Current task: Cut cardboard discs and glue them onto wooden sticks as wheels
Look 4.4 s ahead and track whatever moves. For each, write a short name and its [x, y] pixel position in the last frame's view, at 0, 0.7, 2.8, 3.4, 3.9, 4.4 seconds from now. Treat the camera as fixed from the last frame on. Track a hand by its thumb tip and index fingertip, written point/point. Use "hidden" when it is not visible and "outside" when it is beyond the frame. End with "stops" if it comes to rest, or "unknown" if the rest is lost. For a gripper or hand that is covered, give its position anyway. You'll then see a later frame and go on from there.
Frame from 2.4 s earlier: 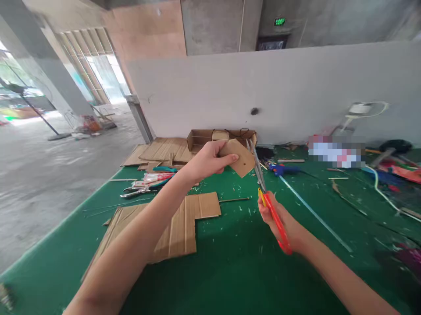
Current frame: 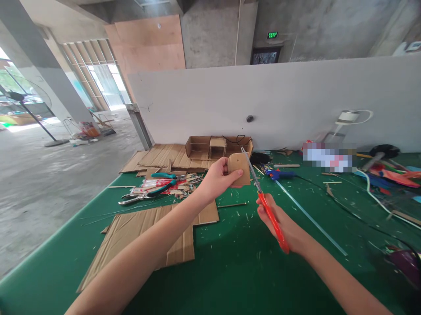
left hand: [245, 171]/[239, 167] [245, 173]/[241, 168] [245, 171]/[246, 171] [244, 172]/[243, 174] stops

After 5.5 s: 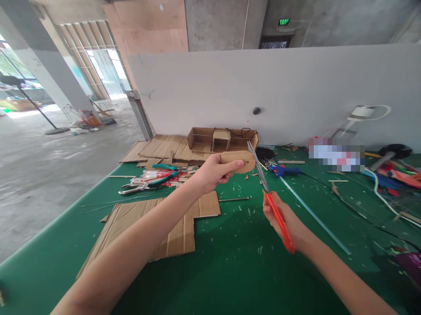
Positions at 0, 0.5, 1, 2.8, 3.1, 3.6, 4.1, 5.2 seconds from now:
red and yellow scissors: [268, 193] [268, 195] [268, 196] [276, 189] [268, 193] [269, 193] [274, 190] hidden
left hand: [247, 162]/[240, 166] [245, 167]/[237, 171] [246, 165]/[241, 168] [242, 164]/[240, 160] [249, 167]/[245, 161] [248, 167]/[245, 161] [241, 161]/[237, 156] [236, 167]/[232, 159]
right hand: [262, 205]/[267, 210] [262, 208]/[268, 213] [262, 209]/[267, 211] [269, 199]/[265, 200] [265, 202]/[267, 207] [264, 201]/[268, 207] [270, 200]/[268, 204] unknown

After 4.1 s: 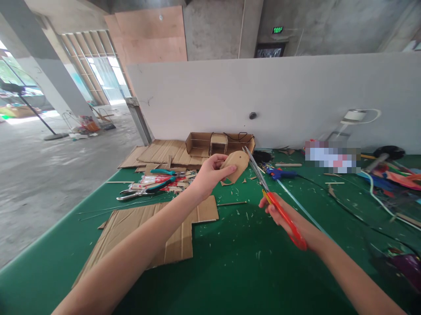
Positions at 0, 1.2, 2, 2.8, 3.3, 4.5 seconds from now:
small brown cardboard piece: [236, 165] [235, 160] [233, 161] [233, 157] [236, 154] [238, 156]
red and yellow scissors: [270, 194] hidden [269, 194] [265, 197] stops
left hand: [237, 166]/[233, 161] [232, 171]/[228, 164] [230, 159]/[231, 160] [235, 163]/[234, 162] [238, 165]/[238, 167] [246, 168]/[246, 173]

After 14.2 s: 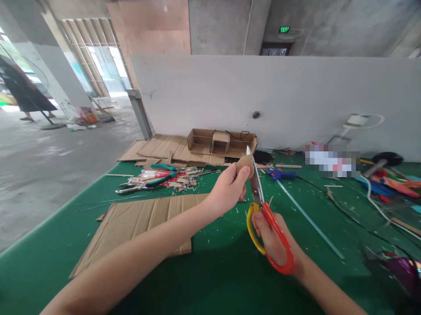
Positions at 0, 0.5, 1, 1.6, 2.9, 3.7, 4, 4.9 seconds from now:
small brown cardboard piece: [245, 165] [237, 159] [243, 160] [248, 161] [248, 165] [247, 166] stops
red and yellow scissors: [262, 206] [263, 202] [263, 198] [274, 192] [264, 198] stops
left hand: [251, 167]/[245, 179] [243, 165]/[242, 168] [246, 165]/[242, 166] [245, 166]/[240, 160] [251, 170]/[246, 171] [251, 169]/[245, 180] [251, 169]/[244, 179] [253, 170]/[241, 179]

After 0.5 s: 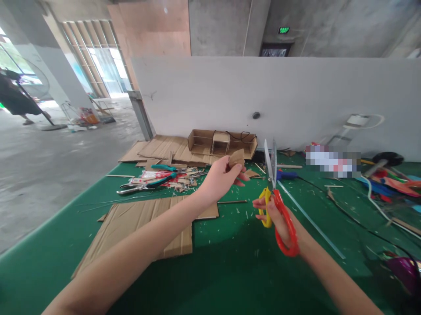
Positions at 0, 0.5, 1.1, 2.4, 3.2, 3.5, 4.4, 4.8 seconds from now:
small brown cardboard piece: [237, 159] [243, 161] [248, 161] [248, 165] [247, 167] stops
red and yellow scissors: [263, 202] [263, 198] [274, 192] [264, 198] stops
left hand: [242, 166]/[242, 168] [246, 165]/[242, 166] [244, 166]/[239, 160] [251, 170]/[246, 171] [250, 170]/[244, 180] [251, 169]/[243, 179] [252, 170]/[241, 179] [252, 169]/[240, 179]

